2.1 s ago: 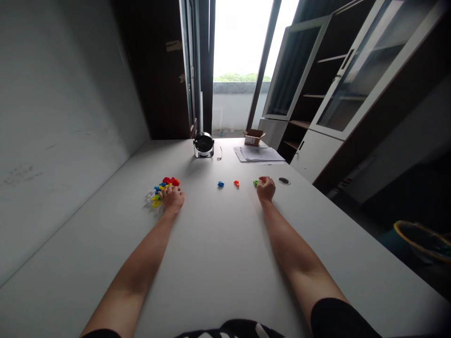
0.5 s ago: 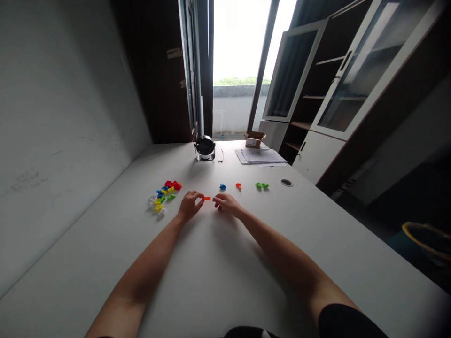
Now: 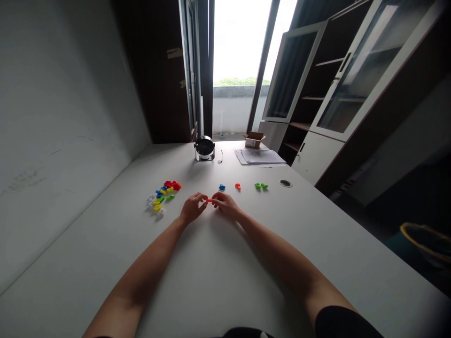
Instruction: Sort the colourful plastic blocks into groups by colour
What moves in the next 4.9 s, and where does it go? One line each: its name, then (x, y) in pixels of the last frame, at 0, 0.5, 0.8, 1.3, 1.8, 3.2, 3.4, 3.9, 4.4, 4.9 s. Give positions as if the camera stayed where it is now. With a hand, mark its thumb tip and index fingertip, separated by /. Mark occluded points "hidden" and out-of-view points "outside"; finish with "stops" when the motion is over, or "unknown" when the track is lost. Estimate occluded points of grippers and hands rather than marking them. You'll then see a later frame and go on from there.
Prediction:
orange plastic block: (209, 200) (211, 201) (210, 200) (210, 199) (210, 201) (243, 188) stops
green plastic block: (171, 198) (171, 198) (171, 198) (171, 198) (171, 198) (171, 198) (171, 198) (171, 198) (195, 195) (219, 193)
left hand: (206, 203)/(208, 201) (209, 203)/(209, 202) (209, 202)/(208, 201) (207, 201)/(208, 198) (208, 203)/(209, 198) (207, 203)/(209, 201) (206, 203)/(209, 201) (206, 203)/(209, 201) (185, 197)/(186, 195) (196, 202)/(200, 198)
right hand: (211, 201)/(213, 201) (213, 205)/(213, 202) (212, 201)/(213, 199) (212, 202)/(213, 199) (212, 203)/(213, 201) (243, 189)/(244, 191) (243, 189)/(242, 190) (242, 190)/(241, 188) (240, 188)/(239, 188) (227, 194)/(225, 195)

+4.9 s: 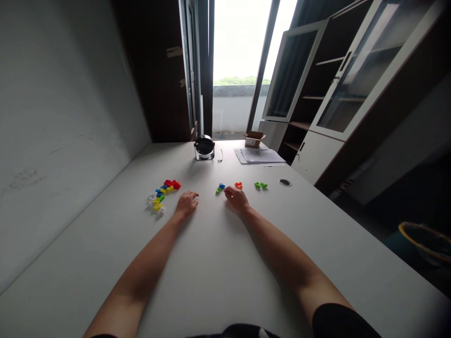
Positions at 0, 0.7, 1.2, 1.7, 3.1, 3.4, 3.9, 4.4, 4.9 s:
green plastic block: (218, 192) (211, 198) stops
left hand: (196, 200)/(199, 197) (198, 201)/(201, 199) (199, 201)/(202, 200) (206, 198)/(209, 200) (206, 200)/(209, 200) (207, 200)/(209, 200) (206, 199)/(210, 200) (207, 201)/(210, 199) (208, 203)/(209, 199)
right hand: (227, 193)/(225, 194) (216, 201)/(213, 200) (215, 200)/(215, 199) (214, 201)/(212, 201) stops

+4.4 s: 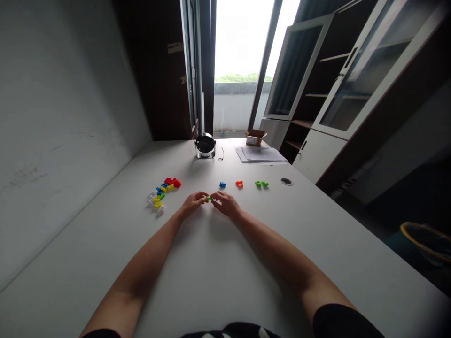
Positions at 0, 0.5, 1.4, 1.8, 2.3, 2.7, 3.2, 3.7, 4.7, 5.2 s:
green plastic block: (209, 199) (208, 198) (261, 180) (261, 181) (260, 182) (263, 183) (267, 185) stops
red plastic block: (175, 182) (175, 182) (175, 182) (175, 182) (175, 182) (175, 182) (175, 181) (181, 184) (191, 189) (192, 192)
orange plastic block: (178, 183) (178, 183) (178, 183) (178, 183) (178, 183) (178, 183) (179, 183) (188, 189) (192, 187) (193, 189)
left hand: (207, 199)/(210, 197) (208, 201)/(210, 197) (207, 201)/(209, 199) (207, 202)/(210, 200) (206, 201)/(209, 200) (201, 197)/(203, 197) (182, 192)/(183, 185) (188, 195)/(191, 193) (188, 194)/(188, 187) (190, 196)/(192, 193)
right hand: (213, 202)/(211, 199) (214, 201)/(211, 199) (264, 182)/(264, 181) (264, 184)/(263, 183) (263, 184)/(262, 184) (262, 182)/(261, 182) (243, 185)/(241, 184) (222, 196)/(219, 197) (216, 202)/(213, 203) (216, 202)/(213, 203)

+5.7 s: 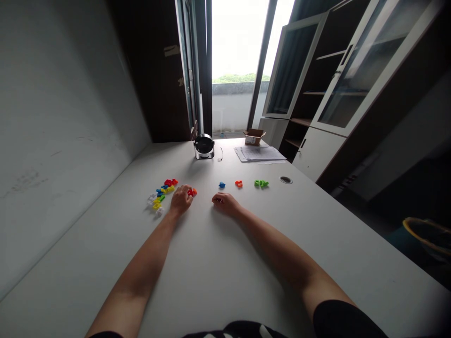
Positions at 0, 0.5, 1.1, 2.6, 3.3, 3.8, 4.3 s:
red plastic block: (191, 192) (188, 193) (194, 197) (205, 197) stops
left hand: (190, 196)/(193, 189) (189, 195)/(191, 193) (198, 199)/(198, 196) (204, 201)/(206, 197) (205, 200)/(208, 194) (204, 198)/(206, 197) unknown
right hand: (216, 202)/(213, 203) (217, 202)/(213, 203) (216, 202)/(213, 203) (214, 197)/(212, 194) (211, 197)/(211, 198) (211, 201)/(212, 203) (213, 199)/(213, 200)

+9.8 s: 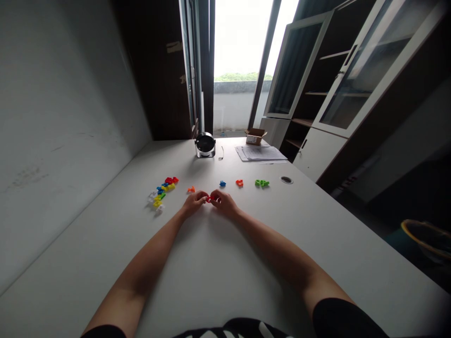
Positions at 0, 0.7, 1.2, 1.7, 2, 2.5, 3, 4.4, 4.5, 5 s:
red plastic block: (209, 199) (210, 198) (209, 195) (209, 196) (209, 196) (222, 192) (223, 194) stops
left hand: (208, 198)/(209, 198) (208, 199)/(209, 199) (208, 200)/(207, 197) (208, 200)/(206, 197) (208, 200)/(206, 197) (197, 194)/(199, 193) (193, 194)/(193, 190) stops
right hand: (211, 201)/(211, 199) (212, 198)/(213, 197) (213, 198)/(213, 197) (212, 199)/(212, 196) (212, 200)/(211, 196) (222, 197)/(221, 192) stops

